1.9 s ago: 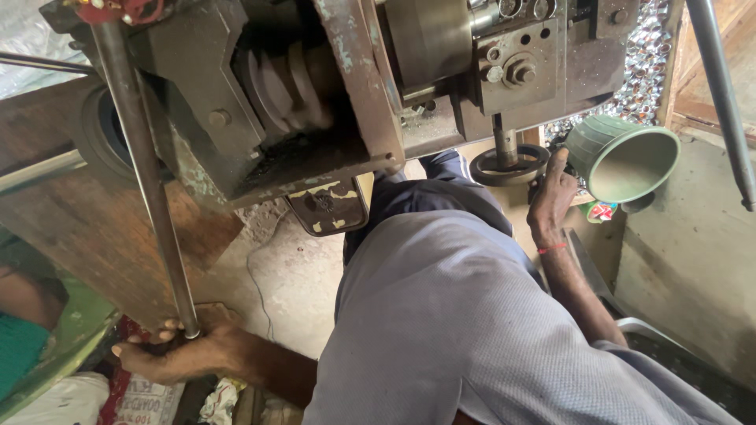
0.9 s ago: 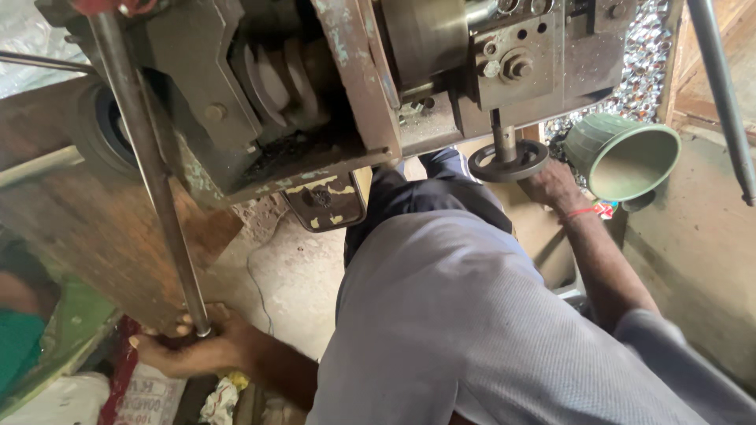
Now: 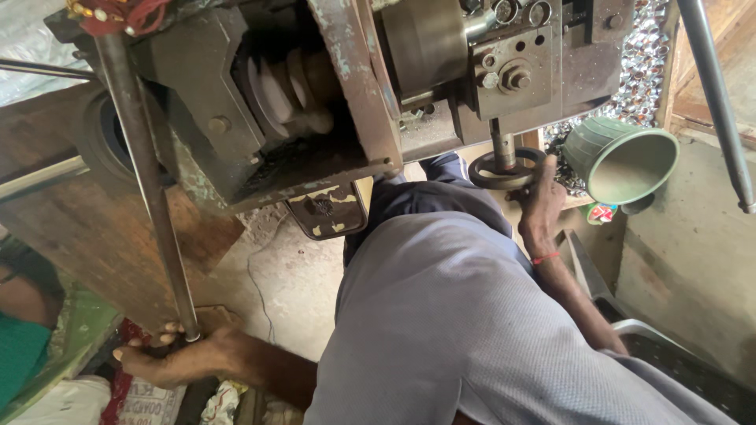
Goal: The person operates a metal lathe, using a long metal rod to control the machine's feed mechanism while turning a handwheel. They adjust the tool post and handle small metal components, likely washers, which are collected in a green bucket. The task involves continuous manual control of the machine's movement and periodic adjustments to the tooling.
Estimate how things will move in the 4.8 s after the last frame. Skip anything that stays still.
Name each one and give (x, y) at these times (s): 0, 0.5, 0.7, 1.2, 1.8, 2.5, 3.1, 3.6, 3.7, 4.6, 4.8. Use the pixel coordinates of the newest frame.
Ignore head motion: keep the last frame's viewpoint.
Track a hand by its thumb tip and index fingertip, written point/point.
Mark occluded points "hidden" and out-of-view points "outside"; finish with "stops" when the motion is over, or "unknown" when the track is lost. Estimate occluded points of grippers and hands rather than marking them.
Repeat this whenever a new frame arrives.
left hand: (119, 352)/(135, 348) (120, 355)/(147, 352) (121, 352)/(146, 347) (126, 348)/(140, 339) (120, 351)/(145, 347) (122, 344)/(147, 344) (123, 351)/(144, 344) (119, 350)/(141, 343) (129, 346)/(140, 334) (119, 352)/(147, 350) (120, 352)/(143, 349)
right hand: (552, 158)/(518, 174) (566, 152)/(536, 184) (526, 170)/(511, 198) (506, 195)/(497, 195) (512, 194)/(497, 183) (558, 159)/(527, 186) (503, 180)/(503, 209) (486, 205)/(479, 207) (487, 185)/(483, 182) (527, 171)/(506, 189) (561, 157)/(527, 159)

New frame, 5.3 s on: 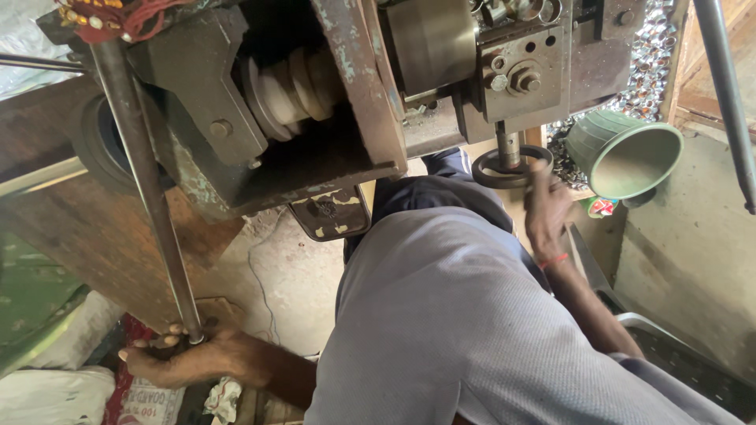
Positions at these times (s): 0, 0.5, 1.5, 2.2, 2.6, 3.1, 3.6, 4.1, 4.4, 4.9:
left hand: (124, 351)/(144, 346) (116, 350)/(140, 345) (114, 353)/(140, 345) (122, 351)/(139, 345) (119, 355)/(122, 347) (133, 347)/(154, 341) (114, 355)/(134, 345) (116, 352)/(146, 349) (118, 352)/(138, 345) (111, 352)/(134, 345)
right hand: (536, 166)/(520, 190) (520, 196)/(507, 197) (495, 183)/(497, 199) (554, 157)/(531, 185) (517, 169)/(514, 168) (514, 176)/(517, 159) (490, 169)/(497, 167) (566, 154)/(536, 180) (568, 150)/(537, 184) (527, 170)/(530, 172)

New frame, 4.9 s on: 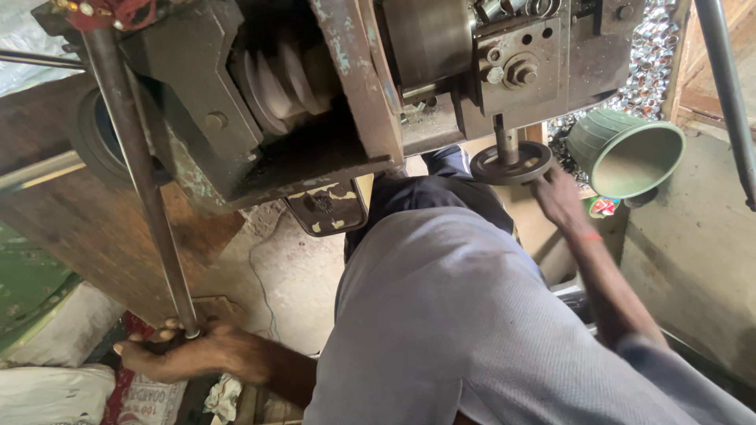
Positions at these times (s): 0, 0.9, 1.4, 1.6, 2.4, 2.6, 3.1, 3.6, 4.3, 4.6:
left hand: (116, 346)/(138, 339) (119, 348)/(142, 340) (119, 346)/(140, 342) (120, 344)/(137, 339) (123, 350)/(144, 340) (141, 349)/(165, 343) (120, 350)/(143, 343) (115, 351)/(141, 343) stops
right hand: (531, 167)/(534, 170) (522, 166)/(517, 158) (568, 149)/(533, 158) (575, 146)/(541, 170) (491, 203)/(485, 198) (515, 174)/(510, 159) (525, 166)/(522, 156) (570, 152)/(536, 172) (473, 187)/(478, 184) (538, 183)/(531, 189)

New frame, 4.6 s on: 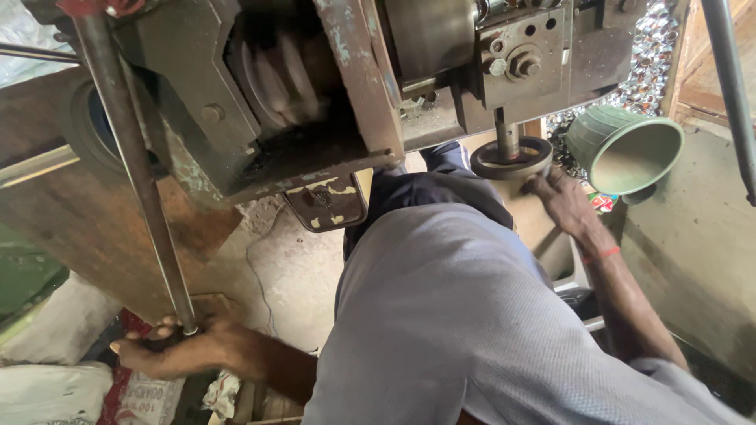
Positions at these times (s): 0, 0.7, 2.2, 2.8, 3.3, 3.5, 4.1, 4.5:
right hand: (535, 181)/(528, 187) (521, 188)/(510, 178) (512, 164)/(512, 159) (498, 178)/(491, 171) (484, 188)/(481, 186) (552, 155)/(519, 164) (552, 156)/(528, 184) (542, 168)/(535, 169)

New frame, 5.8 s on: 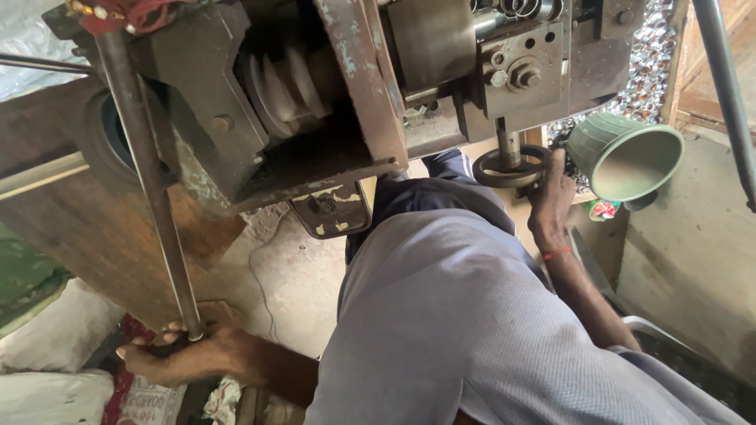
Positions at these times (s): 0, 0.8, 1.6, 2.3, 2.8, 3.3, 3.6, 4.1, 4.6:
black round handwheel: (512, 165) (512, 163) (513, 165) (514, 167) (515, 161) (518, 152) (518, 143) (514, 160) (518, 167)
long steel lever rod: (154, 185) (148, 181) (153, 184) (153, 183) (158, 188) (189, 171) (180, 178) (192, 166) (164, 182)
left hand: (119, 350)/(142, 346) (120, 349)/(141, 342) (116, 352)/(141, 343) (120, 347)/(152, 348) (125, 350)/(151, 339) (124, 336)/(132, 328) (120, 341)/(142, 332) (124, 344)/(144, 336) (121, 343)/(148, 334)
right hand: (561, 154)/(526, 154) (489, 169)/(491, 167) (503, 199)/(495, 189) (566, 155)/(534, 154) (508, 172)/(503, 186) (496, 195)/(490, 190) (506, 155)/(503, 152) (485, 174)/(489, 168) (577, 156)/(539, 166)

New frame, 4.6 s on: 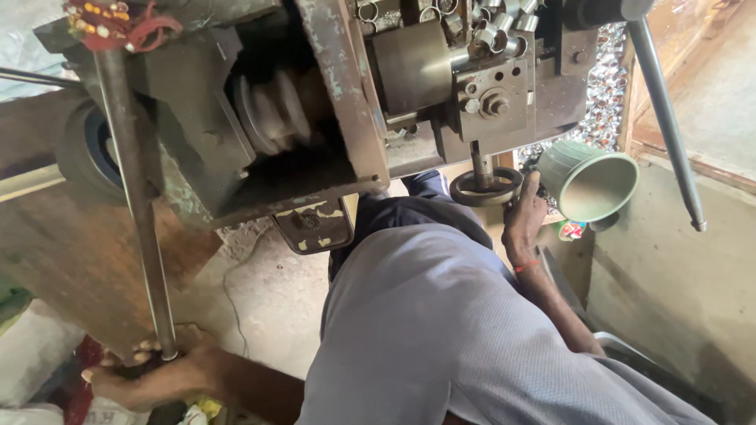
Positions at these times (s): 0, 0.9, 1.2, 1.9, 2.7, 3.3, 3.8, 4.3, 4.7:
long steel lever rod: (139, 204) (126, 217) (134, 217) (125, 213) stops
left hand: (84, 375)/(115, 364) (94, 384)/(112, 377) (104, 382)/(127, 371) (86, 385)/(113, 381) (86, 381)/(109, 375) (95, 376)/(122, 366) (85, 384)/(110, 377) (84, 384)/(114, 376) (89, 380)/(123, 379)
right hand: (538, 176)/(506, 186) (494, 214)/(482, 215) (483, 198)/(478, 182) (463, 201)/(458, 215) (477, 199)/(471, 214) (455, 205)/(458, 197) (490, 207)/(483, 197) (520, 180)/(493, 184) (538, 172)/(511, 192)

